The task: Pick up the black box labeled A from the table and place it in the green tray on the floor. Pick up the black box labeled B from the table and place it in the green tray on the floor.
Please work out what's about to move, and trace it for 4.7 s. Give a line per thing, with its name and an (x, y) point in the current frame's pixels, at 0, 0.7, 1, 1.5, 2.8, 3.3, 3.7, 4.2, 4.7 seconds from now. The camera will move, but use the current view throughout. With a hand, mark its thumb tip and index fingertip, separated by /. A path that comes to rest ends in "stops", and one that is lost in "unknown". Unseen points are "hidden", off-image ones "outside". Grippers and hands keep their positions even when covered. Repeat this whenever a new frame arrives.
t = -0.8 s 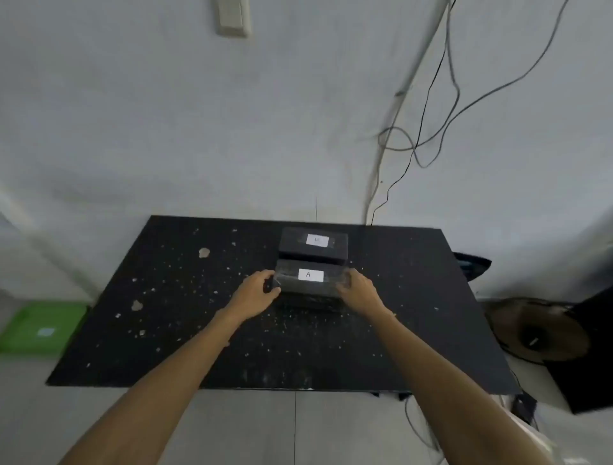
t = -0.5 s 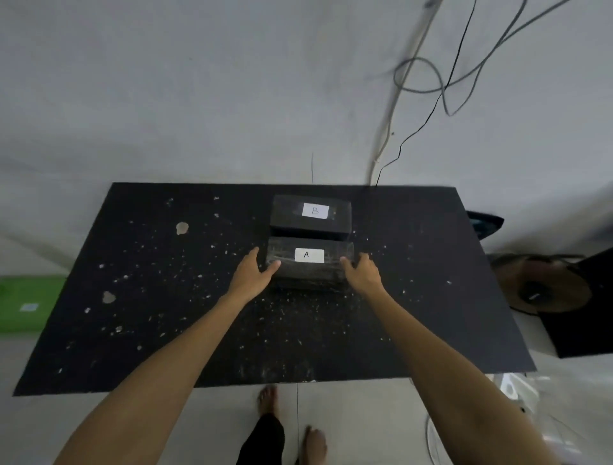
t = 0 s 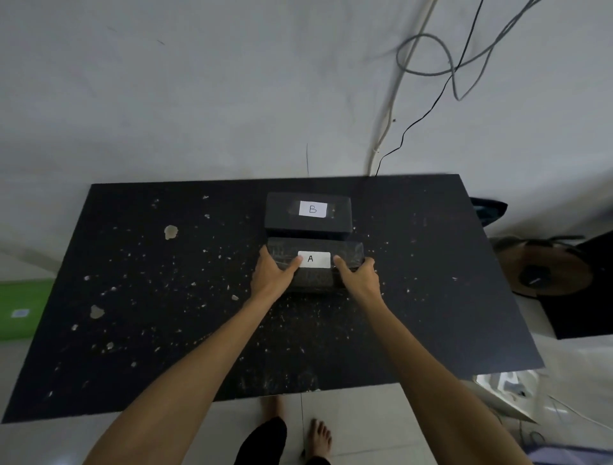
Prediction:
black box labeled A: (314, 265) (230, 188) outside outside outside (15, 273) (84, 281) (79, 279) outside
left hand: (303, 256)/(269, 246) (191, 174)/(105, 152) outside outside outside outside (66, 288)/(70, 283) (65, 284)/(65, 278) outside
right hand: (335, 256)/(360, 261) (261, 181)/(323, 133) (59, 176)/(161, 100) outside outside (33, 271)/(64, 257) (100, 282)/(114, 275) (99, 276)/(111, 271) outside/(6, 228)

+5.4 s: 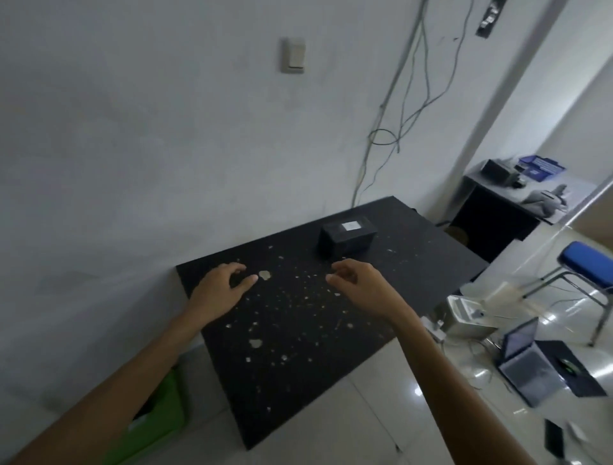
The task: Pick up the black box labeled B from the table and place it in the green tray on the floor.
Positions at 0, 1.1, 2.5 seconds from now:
black box labeled B: (348, 237) (348, 237) (385, 111)
left hand: (256, 276)/(245, 270) (348, 221)/(323, 227) (395, 104)/(357, 90)
right hand: (328, 277)/(331, 266) (387, 233)/(383, 228) (413, 99)/(420, 90)

